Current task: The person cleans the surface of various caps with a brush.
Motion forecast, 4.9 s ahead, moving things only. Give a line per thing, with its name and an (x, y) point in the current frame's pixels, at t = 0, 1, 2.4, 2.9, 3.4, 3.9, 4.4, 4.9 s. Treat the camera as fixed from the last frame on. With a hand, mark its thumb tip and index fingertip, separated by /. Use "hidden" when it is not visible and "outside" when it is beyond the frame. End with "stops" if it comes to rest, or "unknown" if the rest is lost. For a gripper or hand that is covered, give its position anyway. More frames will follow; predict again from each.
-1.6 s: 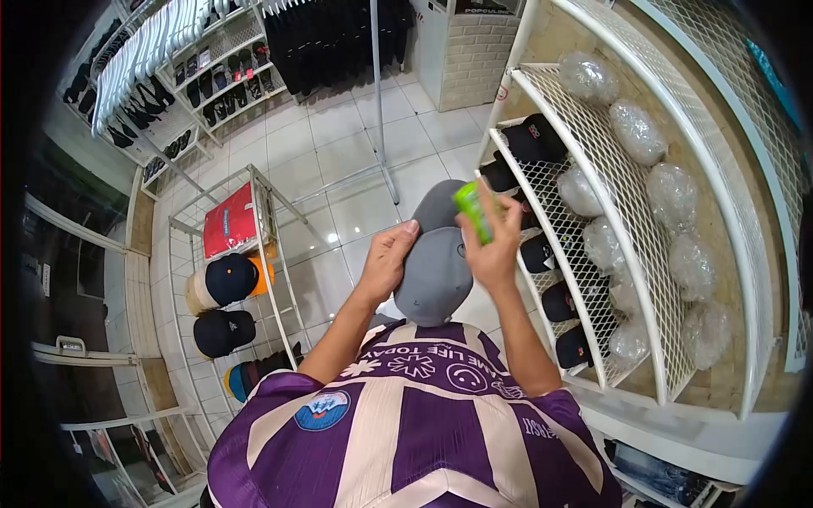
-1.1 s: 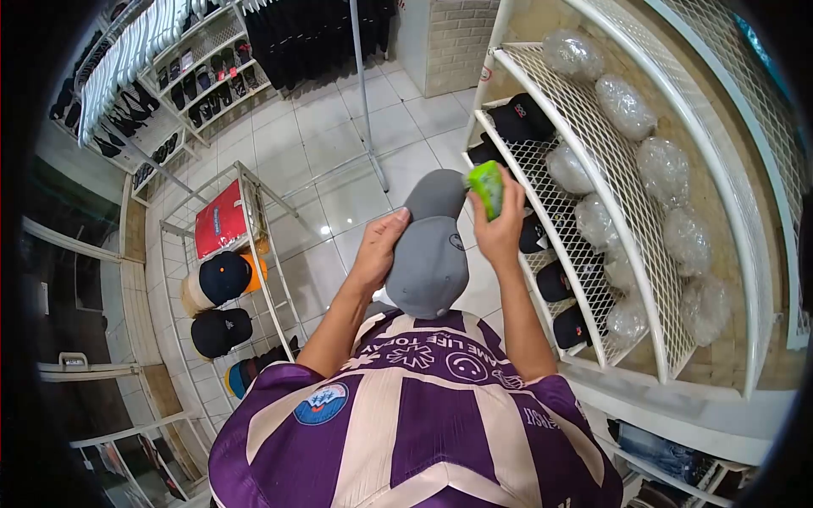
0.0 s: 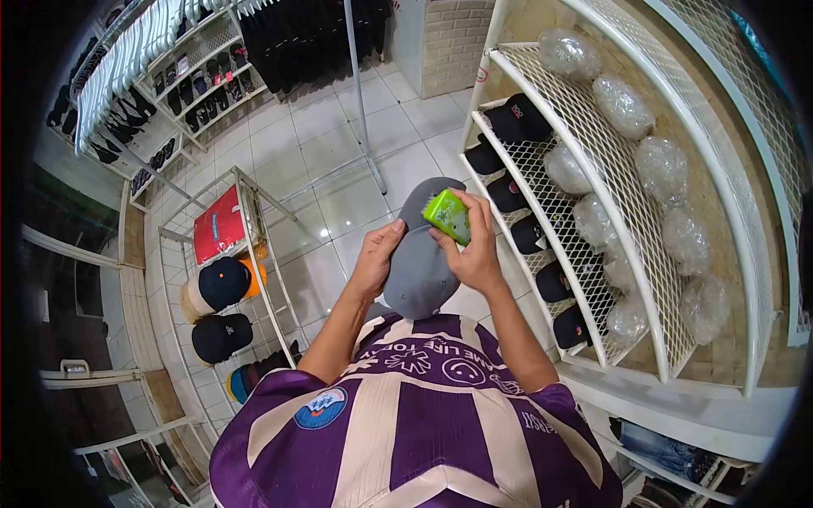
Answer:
gray baseball cap: (420, 255) (426, 242) (422, 225) (389, 193) (331, 172) (306, 186) (298, 196) (294, 189)
green cleaning brush: (448, 216) (475, 199) (476, 182) (441, 141) (405, 125) (294, 140) (272, 157) (295, 146)
left hand: (396, 222)/(414, 237) (388, 212)/(414, 218) (385, 201)/(407, 204) (345, 174)/(374, 175) (289, 160)/(313, 156) (279, 184)/(288, 176) (283, 182)/(291, 180) (285, 190)/(293, 189)
right hand: (438, 227)/(457, 192) (461, 209)/(485, 173) (463, 187)/(482, 165) (425, 145)/(448, 124) (402, 115)/(408, 107) (285, 162)/(288, 132) (278, 172)/(268, 135) (293, 163)/(292, 125)

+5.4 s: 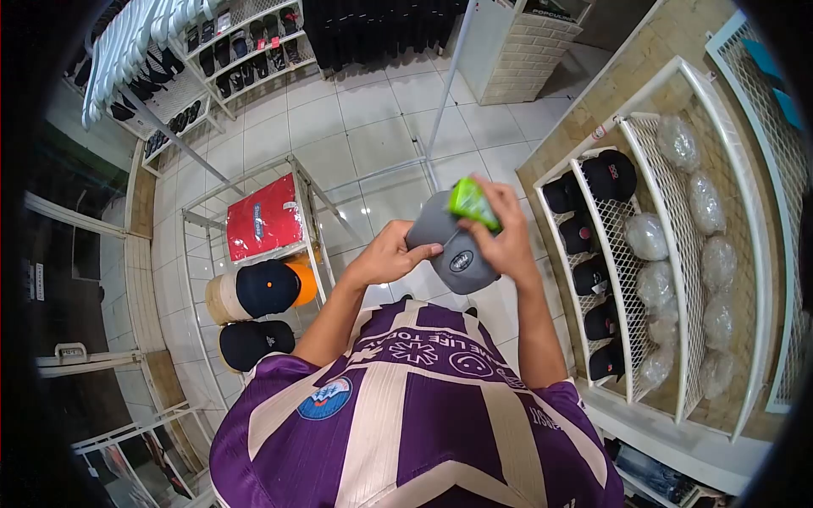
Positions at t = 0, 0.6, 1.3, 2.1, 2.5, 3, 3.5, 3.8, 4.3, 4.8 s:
gray baseball cap: (453, 248) (450, 263) (452, 216) (436, 264) (427, 263) (419, 249) (408, 251) (422, 211) (426, 224) (434, 231)
green cleaning brush: (473, 204) (447, 227) (525, 219) (481, 222) (472, 207) (507, 204) (446, 227) (421, 247) (463, 206) (481, 204)
left hand: (440, 248)/(434, 249) (435, 252)/(433, 253) (423, 236)/(423, 235) (438, 238)/(452, 229) (426, 234)/(440, 226) (408, 202)/(427, 211) (410, 199)/(427, 210) (408, 183)/(425, 199) (409, 172)/(433, 185) (413, 177)/(432, 191)
right hand: (461, 230)/(465, 184) (445, 247)/(445, 200) (527, 220)/(520, 192) (471, 251)/(466, 196) (457, 235)/(466, 183) (483, 210)/(504, 183) (441, 230)/(467, 197) (418, 261)/(429, 218) (450, 221)/(481, 186) (466, 210)/(490, 179)

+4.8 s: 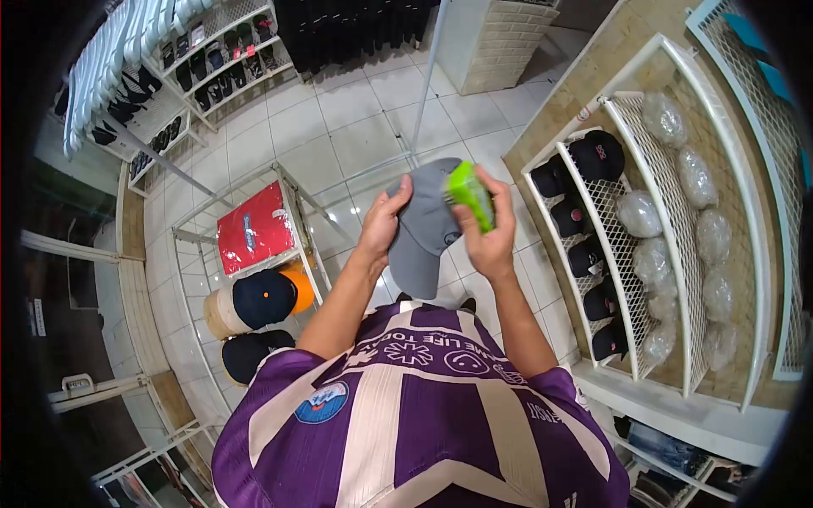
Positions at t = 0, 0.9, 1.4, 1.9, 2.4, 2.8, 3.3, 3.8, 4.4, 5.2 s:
gray baseball cap: (426, 227) (419, 233) (408, 235) (408, 239) (440, 212) (541, 280) (575, 329) (575, 347) (580, 325) (597, 330)
green cleaning brush: (470, 196) (481, 185) (457, 182) (467, 180) (496, 239) (568, 263) (600, 280) (603, 321) (622, 314) (604, 271)
left hand: (399, 174)/(420, 186) (395, 188)/(419, 191) (382, 184)/(408, 185) (369, 196)/(392, 201) (390, 202)/(409, 181) (531, 295)/(521, 277) (581, 337)/(574, 320) (587, 343)/(580, 327) (586, 337)/(581, 321) (593, 351)/(589, 333)
right hand: (456, 204)/(478, 170) (466, 191)/(489, 161) (446, 190)/(463, 158) (455, 187)/(474, 154) (503, 228)/(485, 213) (567, 266)/(558, 240) (593, 290)/(605, 254) (594, 331)/(616, 295) (611, 326)/(630, 291) (599, 277)/(606, 248)

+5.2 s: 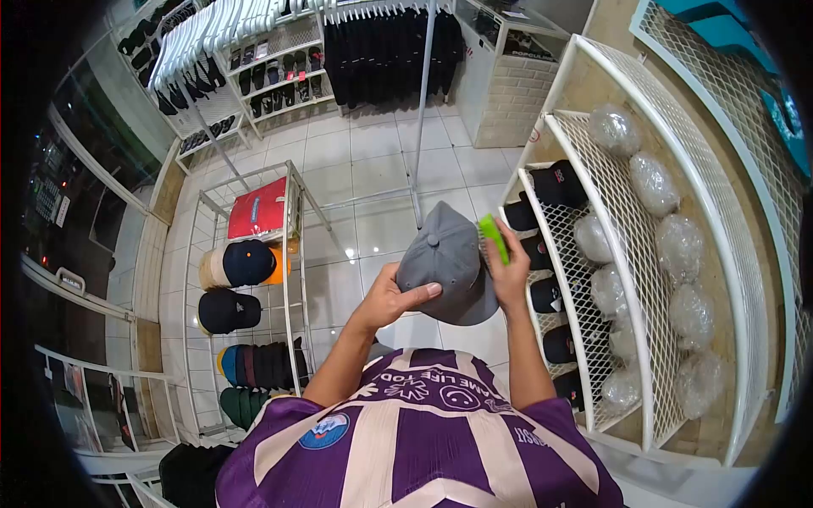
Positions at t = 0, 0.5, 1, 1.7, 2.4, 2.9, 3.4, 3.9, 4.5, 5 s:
gray baseball cap: (447, 267) (439, 258) (431, 288) (459, 293) (461, 285) (455, 268) (443, 285) (428, 261) (435, 275) (441, 258)
green cleaning brush: (493, 239) (489, 260) (450, 264) (471, 240) (485, 241) (498, 260) (460, 262) (452, 258) (468, 240) (489, 249)
left hand: (438, 287)/(442, 273) (437, 279)/(433, 262) (445, 289)/(446, 277) (453, 303)/(456, 290) (456, 299)/(459, 282) (444, 295)/(444, 277) (453, 297)/(454, 284) (425, 274)/(427, 262) (438, 282)/(442, 272) (428, 256)/(430, 240)
right hand: (483, 241)/(497, 217) (480, 264)/(496, 238) (441, 281)/(449, 240) (462, 253)/(473, 220) (475, 248)/(486, 218) (492, 260)/(498, 237) (447, 278)/(464, 237) (439, 273)/(458, 235) (459, 250)/(478, 222) (484, 256)/(495, 226)

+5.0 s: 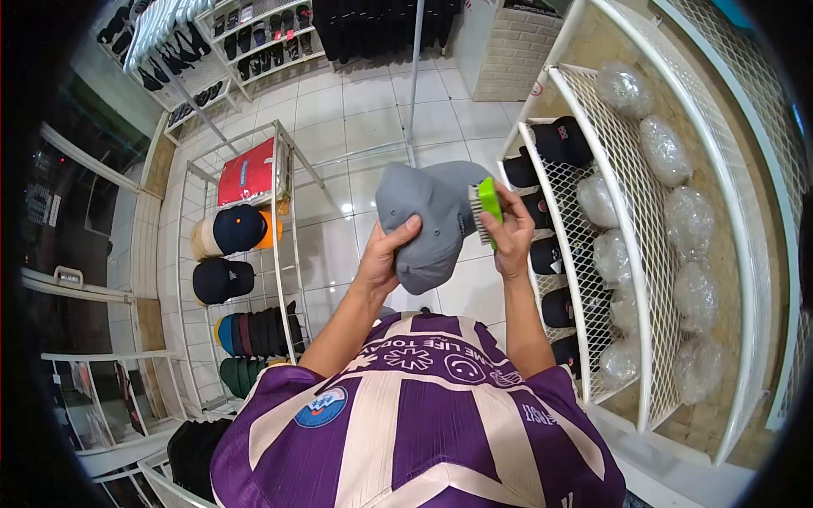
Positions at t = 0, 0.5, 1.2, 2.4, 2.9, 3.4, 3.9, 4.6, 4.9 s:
gray baseball cap: (431, 220) (433, 273) (427, 267) (401, 259) (376, 272) (392, 274) (386, 237) (387, 207) (403, 215)
green cleaning brush: (485, 210) (459, 226) (456, 236) (450, 186) (387, 214) (395, 233) (463, 225) (457, 195) (471, 195)
left hand: (416, 219)/(419, 199) (433, 258)/(443, 253) (415, 236)/(430, 245) (368, 233)/(388, 229) (351, 244)/(372, 242) (372, 240)/(389, 241) (335, 220)/(361, 210) (397, 240)/(396, 213) (429, 260)/(425, 221)
right hand: (479, 218)/(492, 184) (445, 254)/(448, 206) (452, 247)/(467, 209) (438, 200)/(455, 169) (383, 234)/(382, 192) (394, 249)/(390, 212) (450, 235)/(459, 205) (423, 201)/(456, 177) (443, 208)/(457, 191)

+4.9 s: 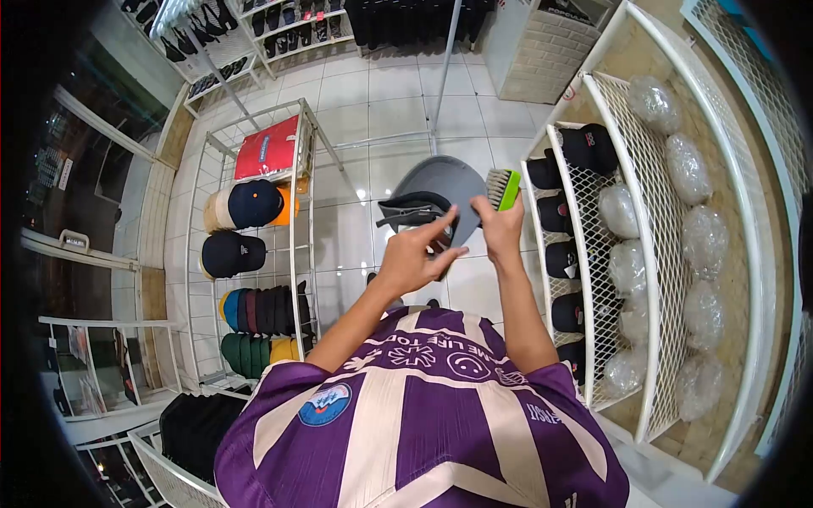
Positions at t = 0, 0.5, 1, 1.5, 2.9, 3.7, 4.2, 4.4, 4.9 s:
gray baseball cap: (434, 202) (455, 228) (451, 233) (447, 234) (326, 172) (333, 161) (322, 164) (306, 167) (325, 161)
green cleaning brush: (503, 189) (517, 185) (469, 184) (449, 191) (363, 127) (367, 127) (365, 131) (317, 140) (368, 120)
left hand: (458, 250)/(457, 211) (429, 229)/(424, 230) (443, 235)/(444, 227) (434, 232)/(437, 211) (311, 164)/(316, 169) (325, 148)/(331, 154) (307, 155)/(310, 167) (301, 146)/(304, 156) (308, 150)/(311, 158)
right hand: (475, 199)/(489, 184) (504, 190)/(530, 161) (455, 191)/(478, 161) (448, 195)/(464, 166) (353, 140)/(367, 110) (359, 137)/(374, 109) (357, 140)/(371, 112) (314, 152)/(320, 123) (361, 131)/(372, 104)

